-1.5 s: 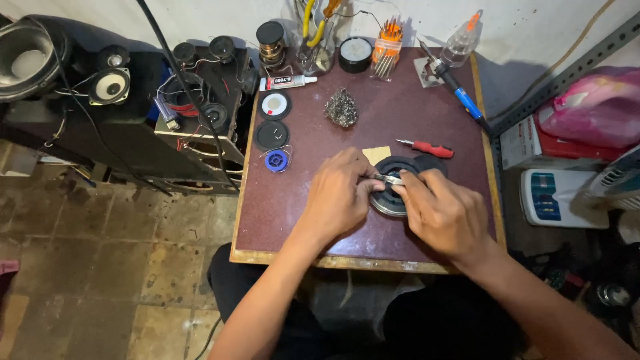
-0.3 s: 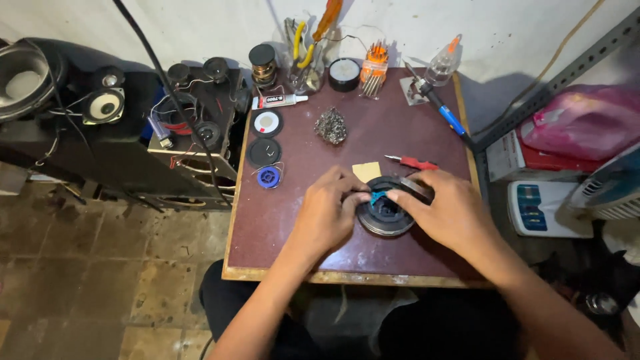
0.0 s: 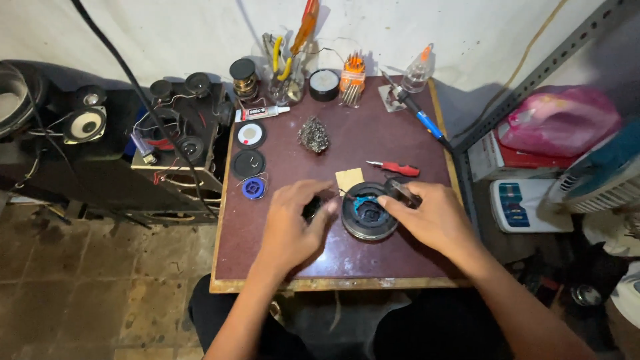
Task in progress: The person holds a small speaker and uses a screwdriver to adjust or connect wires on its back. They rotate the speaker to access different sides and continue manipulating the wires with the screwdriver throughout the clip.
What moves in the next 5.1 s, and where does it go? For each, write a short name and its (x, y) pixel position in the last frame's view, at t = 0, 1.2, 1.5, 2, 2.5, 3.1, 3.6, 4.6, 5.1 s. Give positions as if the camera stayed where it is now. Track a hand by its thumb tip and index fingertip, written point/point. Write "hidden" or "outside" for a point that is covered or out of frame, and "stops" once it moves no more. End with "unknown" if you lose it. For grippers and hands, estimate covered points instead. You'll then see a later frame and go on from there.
round speaker housing with silver rim: (369, 212) (318, 193) (274, 200) (261, 205) (280, 202) (327, 211) (348, 211) (468, 192) (522, 227)
black round speaker cover: (397, 193) (397, 193) (397, 193) (397, 193) (397, 193) (335, 204) (358, 206) (468, 193) (521, 225)
small black speaker driver with wires: (313, 209) hidden hidden (291, 213) stops
slim metal utility knife: (405, 193) (397, 191) (395, 191) (349, 217) (369, 213) stops
left hand: (332, 207)/(333, 187) (314, 213)/(309, 187) (271, 221)/(265, 218) (260, 224)/(251, 209) (282, 226)/(255, 195) (334, 234)/(318, 214) (347, 231)/(335, 211) unknown
right hand: (386, 202)/(399, 209) (411, 168)/(397, 163) (401, 207)/(392, 185) (360, 221)/(357, 202) (384, 217)/(389, 217) (344, 233)/(343, 232) (350, 253)/(333, 169) (435, 217)/(485, 155) (501, 228)/(541, 217)

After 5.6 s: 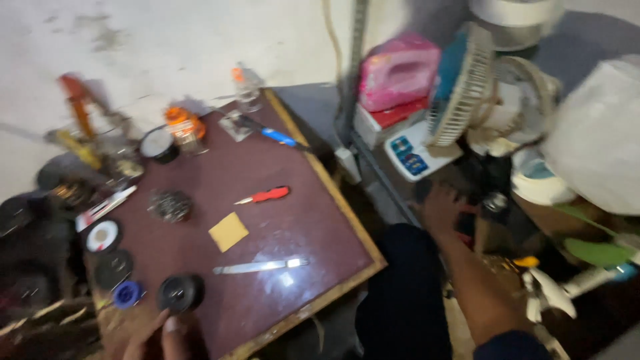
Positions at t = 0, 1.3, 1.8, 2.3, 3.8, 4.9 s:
small black speaker driver with wires: (180, 294) (180, 294) (180, 294) (180, 294) (201, 270) (221, 268)
red-handled screwdriver: (266, 195) (210, 208) (244, 199) (224, 235) hidden (178, 269)
left hand: (174, 325)/(172, 311) (124, 332)/(133, 345) (129, 345)/(149, 353) (185, 339)/(114, 325) (145, 303)/(177, 246) (172, 290)/(204, 249)
right hand: (406, 203)/(439, 181) (223, 199)/(219, 197) (257, 185)/(255, 172) (235, 221)/(224, 215) (200, 247)/(198, 250) (224, 248)/(221, 247)

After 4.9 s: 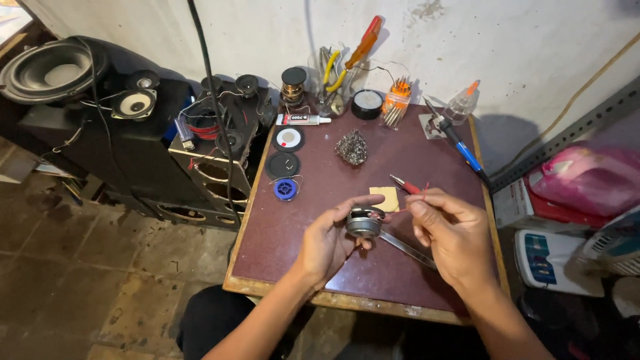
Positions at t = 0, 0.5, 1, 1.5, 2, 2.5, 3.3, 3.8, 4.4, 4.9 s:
small black speaker driver with wires: (364, 222) (362, 222) (355, 219) (351, 219) (352, 220) (355, 224) (356, 225) (350, 216) (357, 221) (361, 223)
left hand: (346, 207)/(380, 195) (345, 203)/(382, 196) (332, 206)/(371, 190) (330, 207)/(368, 191) (331, 208)/(370, 191) (333, 208)/(375, 195) (334, 208)/(377, 196) (325, 215)/(358, 182) (337, 222)/(368, 187) (345, 225)/(371, 188)
right hand: (413, 205)/(411, 202) (428, 202)/(427, 198) (435, 205)/(430, 198) (399, 262)/(393, 257) (366, 277)/(362, 272) (350, 279)/(346, 270) (346, 278)/(340, 273) (388, 240)/(391, 220) (381, 240)/(383, 228) (386, 232)/(385, 231)

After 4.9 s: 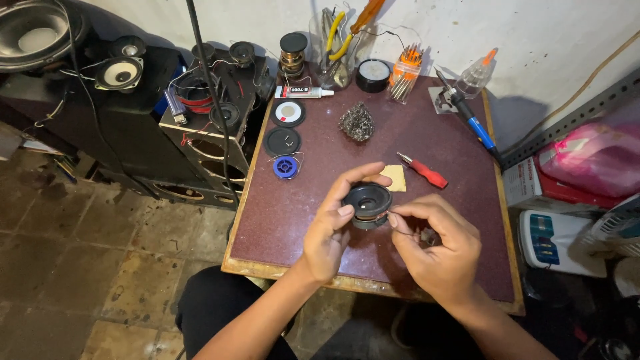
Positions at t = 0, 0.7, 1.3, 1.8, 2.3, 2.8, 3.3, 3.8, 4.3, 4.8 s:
small black speaker driver with wires: (367, 205) (388, 204) (383, 207) (382, 207) (381, 206) (382, 204) (389, 204) (383, 207) (382, 209) (387, 206)
left hand: (351, 208)/(380, 167) (395, 234)/(394, 167) (392, 244)/(387, 186) (392, 242)/(389, 186) (392, 240)/(390, 186) (394, 232)/(389, 186) (382, 213)/(402, 206) (391, 240)/(390, 179) (395, 242)/(394, 183) (396, 233)/(396, 183)
right hand: (394, 215)/(394, 214) (415, 204)/(416, 202) (404, 217)/(408, 209) (406, 217)/(409, 210) (403, 214)/(408, 209) (405, 214)/(404, 214) (406, 223)/(398, 220) (409, 212)/(410, 210) (408, 212)/(408, 215) (409, 215)/(410, 216)

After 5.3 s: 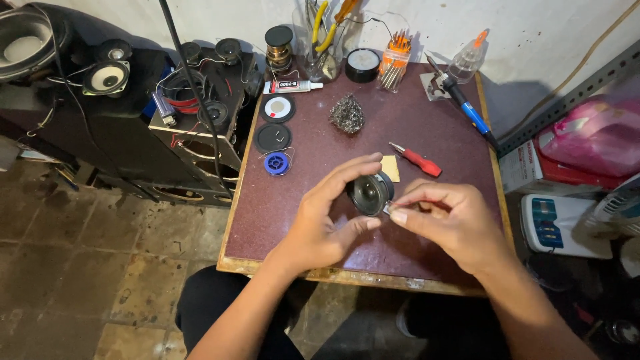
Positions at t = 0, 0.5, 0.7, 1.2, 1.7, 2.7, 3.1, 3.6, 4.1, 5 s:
left hand: (381, 218)/(378, 168) (383, 225)/(381, 166) (383, 226)/(381, 167) (382, 222)/(382, 171) (383, 223)/(376, 164) (382, 219)/(366, 159) (381, 215)/(361, 158) (384, 220)/(364, 160) (386, 221)/(367, 161) (391, 219)/(376, 166)
right hand: (391, 218)/(390, 206) (398, 199)/(400, 198) (398, 197)/(400, 201) (397, 206)/(397, 209) (411, 194)/(410, 177) (429, 191)/(415, 182) (396, 207)/(393, 204) (392, 199)/(393, 205) (393, 198)/(395, 207) (399, 208)/(394, 207)

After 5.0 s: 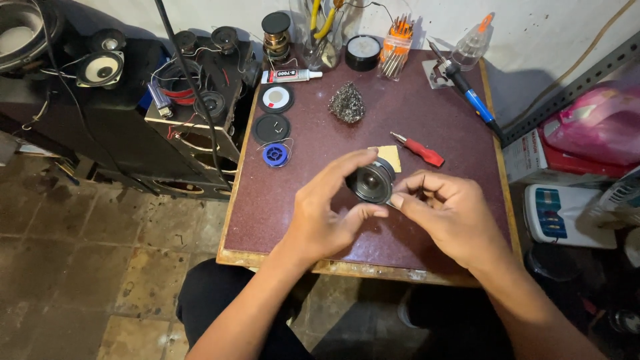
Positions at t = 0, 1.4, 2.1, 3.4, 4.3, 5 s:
small black speaker driver with wires: (371, 181) (373, 180) (371, 177) (388, 202) (382, 212) (381, 212)
left hand: (390, 210)/(374, 155) (388, 213)/(369, 151) (385, 207)/(365, 149) (373, 232)/(395, 171) (360, 244)/(395, 181) (356, 239)/(398, 181)
right hand: (398, 199)/(393, 198) (395, 191)/(396, 195) (390, 199)/(395, 183) (390, 226)/(397, 222) (386, 241)/(392, 233) (385, 245)/(390, 237)

